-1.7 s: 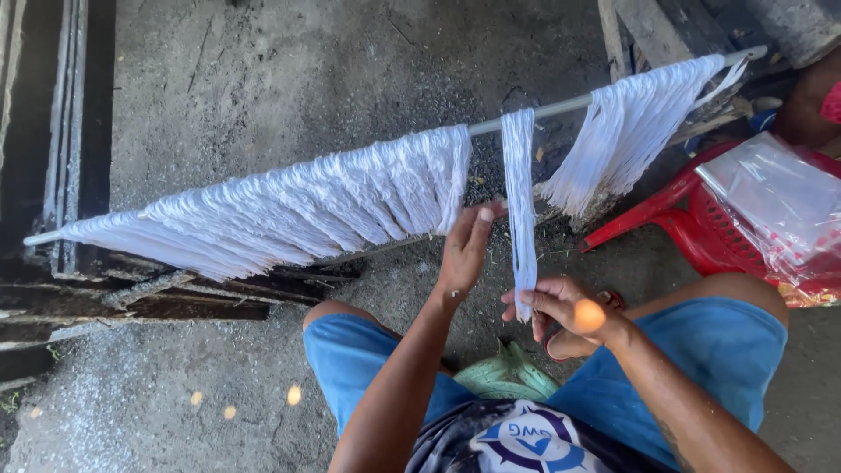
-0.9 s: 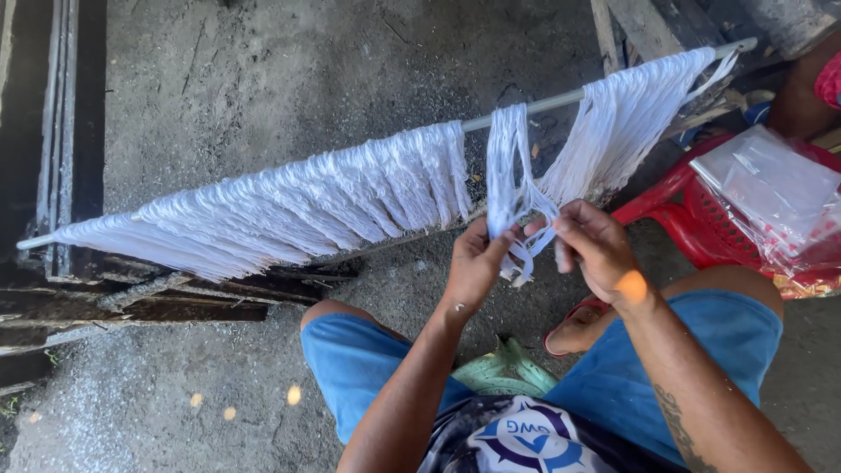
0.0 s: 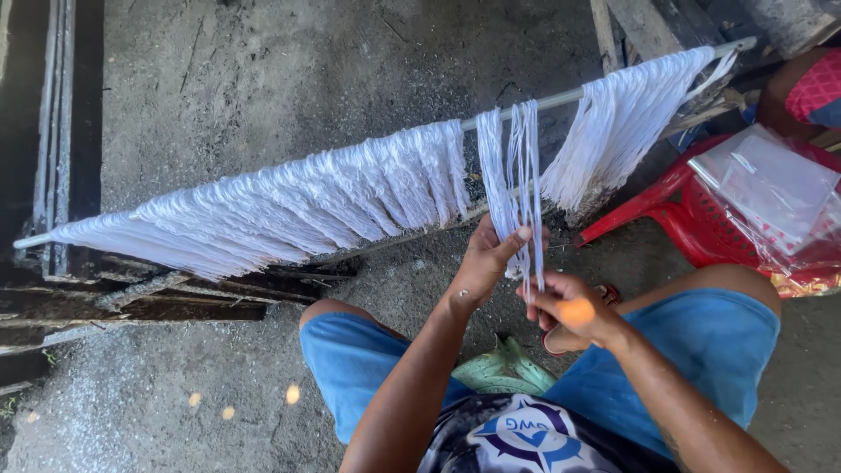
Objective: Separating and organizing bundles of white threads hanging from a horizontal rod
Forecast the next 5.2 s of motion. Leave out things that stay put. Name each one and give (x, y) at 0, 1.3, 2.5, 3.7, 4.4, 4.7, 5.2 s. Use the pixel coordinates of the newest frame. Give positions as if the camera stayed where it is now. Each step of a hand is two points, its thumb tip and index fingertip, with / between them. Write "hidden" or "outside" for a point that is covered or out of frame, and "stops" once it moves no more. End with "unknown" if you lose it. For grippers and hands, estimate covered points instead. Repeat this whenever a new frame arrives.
bundle of white threads: (513, 191) (506, 191) (509, 186) (507, 184) (505, 186) (507, 186) (532, 172)
left hand: (539, 228)/(528, 218) (538, 249)/(528, 261) (492, 237)/(499, 229) (478, 232)/(490, 229) (485, 241)/(482, 241) (469, 234)/(477, 228) (477, 246)/(483, 244)
right hand: (527, 293)/(521, 296) (552, 267)/(542, 268) (533, 232)/(528, 245) (550, 209)/(540, 221) (514, 228)/(514, 230) (524, 227)/(518, 232) (557, 218)/(562, 239)

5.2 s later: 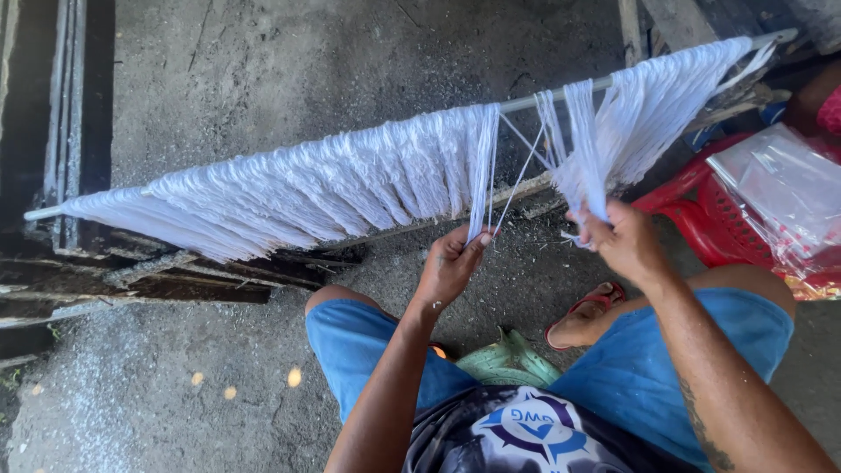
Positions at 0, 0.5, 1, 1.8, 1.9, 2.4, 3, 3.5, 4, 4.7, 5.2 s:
bundle of white threads: (552, 164) (541, 177) (533, 177) (545, 168) (542, 167) (533, 177) (530, 171) (537, 169) (531, 173) (530, 174) (540, 164)
left hand: (491, 238)/(498, 235) (561, 222)/(553, 208) (554, 229)/(546, 226) (527, 209)/(523, 211) (526, 209)/(523, 210) (532, 213)/(532, 211) (547, 222)/(544, 233) (491, 220)/(508, 211) (501, 246)/(502, 242) (503, 253)/(498, 250) (488, 252)/(488, 253)
right hand: (574, 213)/(578, 234) (538, 315)/(540, 319) (542, 215)/(542, 214) (583, 201)/(592, 209) (575, 200)/(586, 207) (533, 266)/(524, 279) (523, 211)/(522, 213) (549, 202)/(543, 218) (519, 224)/(517, 245) (513, 237)/(512, 239) (548, 219)/(544, 224)

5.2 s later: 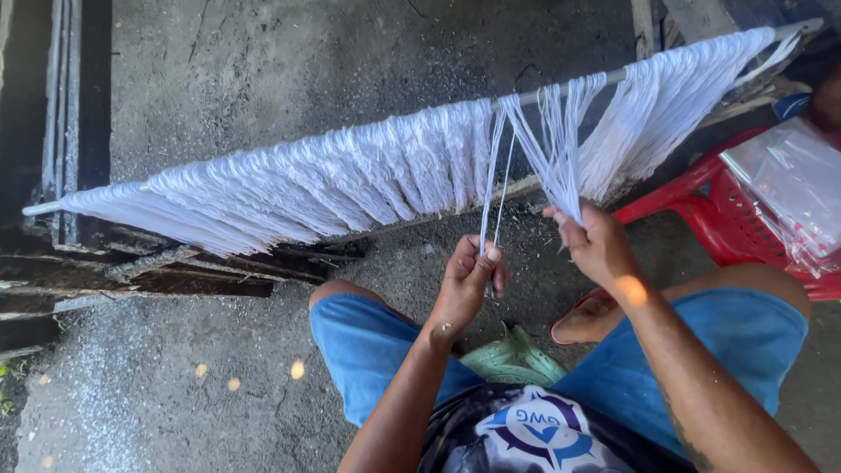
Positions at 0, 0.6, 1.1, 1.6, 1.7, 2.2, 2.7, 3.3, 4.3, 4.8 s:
bundle of white threads: (552, 160) (540, 175) (543, 174) (566, 149) (557, 161) (678, 129) (611, 130) stops
bundle of white threads: hidden hidden hidden hidden hidden (481, 150) (481, 150) (521, 129) (532, 148) (541, 173)
left hand: (497, 251)/(496, 252) (510, 244)/(523, 257) (525, 225)/(529, 225) (491, 258)/(503, 278) (505, 270)/(516, 286) (470, 259)/(477, 259) (467, 121)/(470, 93) (477, 120)/(471, 97) (479, 128)/(467, 91) (512, 201)/(516, 180)
right hand: (558, 216)/(554, 221) (501, 235)/(502, 233) (521, 237)/(523, 236) (567, 205)/(557, 208) (543, 226)/(525, 230) (705, 182)/(687, 201) (520, 179)/(515, 163) (513, 125)/(518, 119) (522, 187)/(509, 191) (542, 253)/(527, 257)

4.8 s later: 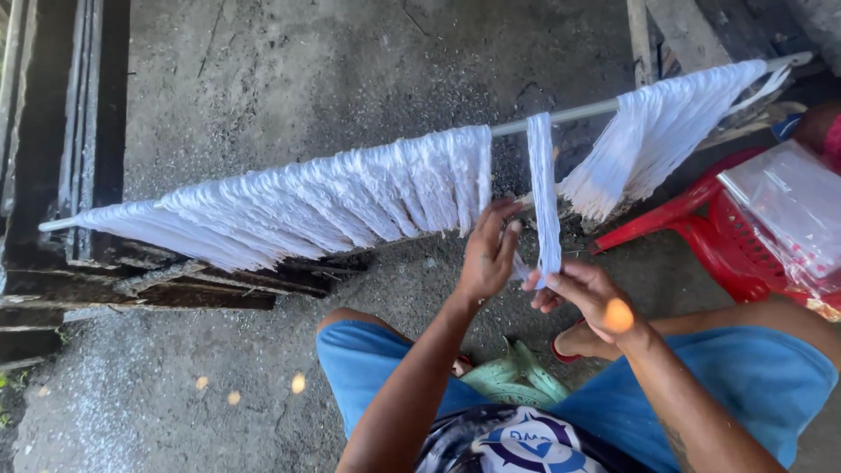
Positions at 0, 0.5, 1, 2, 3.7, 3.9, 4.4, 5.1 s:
bundle of white threads: (545, 197) (543, 197) (529, 192) (536, 196) (704, 312) (728, 315) (538, 208) (542, 200)
left hand: (516, 224)/(521, 203) (552, 249)/(552, 245) (512, 235)/(519, 233) (541, 242)/(550, 242) (680, 352)/(696, 361) (694, 361)/(705, 374) (510, 266)/(514, 260) (485, 256)/(490, 254)
right hand: (546, 275)/(531, 278) (563, 261)/(554, 257) (579, 240)/(574, 248) (566, 235)/(560, 228) (753, 368)/(708, 354) (712, 363)/(707, 350) (577, 256)/(563, 256) (558, 245)/(536, 239)

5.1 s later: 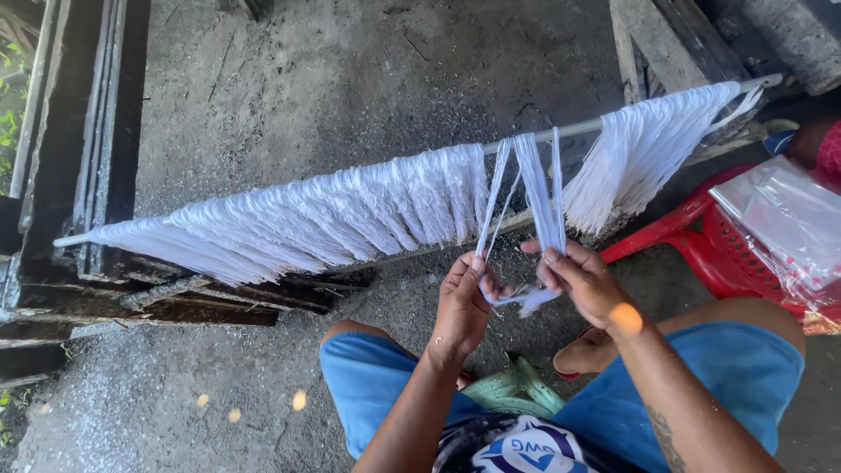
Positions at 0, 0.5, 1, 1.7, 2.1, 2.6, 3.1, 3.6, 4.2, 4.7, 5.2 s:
bundle of white threads: (534, 208) (532, 212) (555, 197) (653, 167) (592, 170) hidden hidden hidden hidden hidden hidden
bundle of white threads: hidden hidden hidden (482, 184) (482, 184) (516, 183) (535, 194) (516, 208) (528, 214) stops
left hand: (480, 261)/(485, 260) (509, 273)/(504, 273) (481, 273)/(493, 274) (470, 249)/(473, 250) (471, 162)/(474, 138) (467, 162)/(474, 140) (505, 218)/(494, 182) (516, 249)/(512, 240) (503, 252)/(507, 240) (516, 258)/(520, 253) (552, 261)/(548, 257)
right hand: (550, 251)/(529, 245) (515, 262)/(517, 260) (566, 241)/(554, 256) (685, 227)/(674, 233) (525, 228)/(519, 216) (523, 158)/(518, 149) (526, 257)/(528, 262) (534, 251)/(527, 242) (566, 242)/(556, 249) (560, 275)/(544, 281) (562, 263)/(553, 253)

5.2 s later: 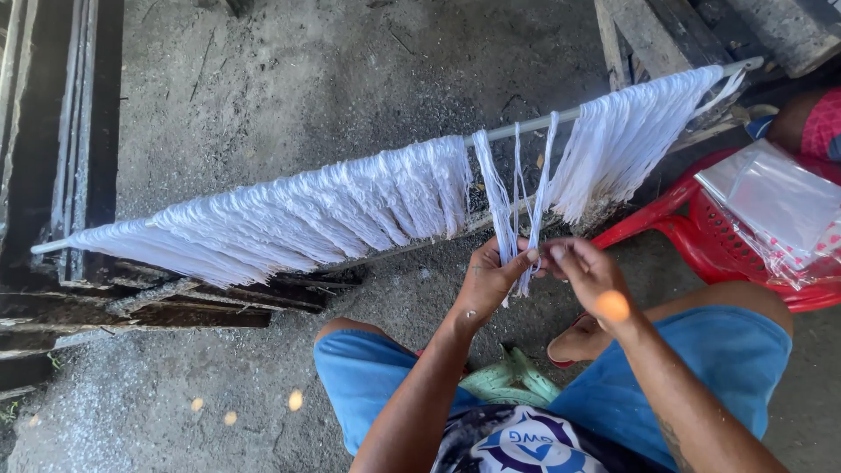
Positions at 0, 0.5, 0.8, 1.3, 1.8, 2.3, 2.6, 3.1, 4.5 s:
bundle of white threads: (513, 208) (508, 208) (497, 204) (501, 202) (492, 202) (497, 201) (493, 205) (500, 208) (500, 199)
left hand: (539, 253)/(535, 249) (517, 249)/(517, 243) (501, 255)/(508, 256) (490, 248)/(493, 248) (468, 249)/(476, 242) (486, 243)/(487, 248) (477, 250)/(479, 252) (505, 244)/(507, 246) (495, 250)/(496, 254)
right hand: (549, 254)/(540, 245) (564, 233)/(552, 230) (581, 218)/(572, 221) (503, 235)/(500, 234) (535, 226)/(535, 241) (525, 242)/(522, 259) (524, 242)/(518, 258) (542, 294)/(535, 297) (514, 255)/(515, 253)

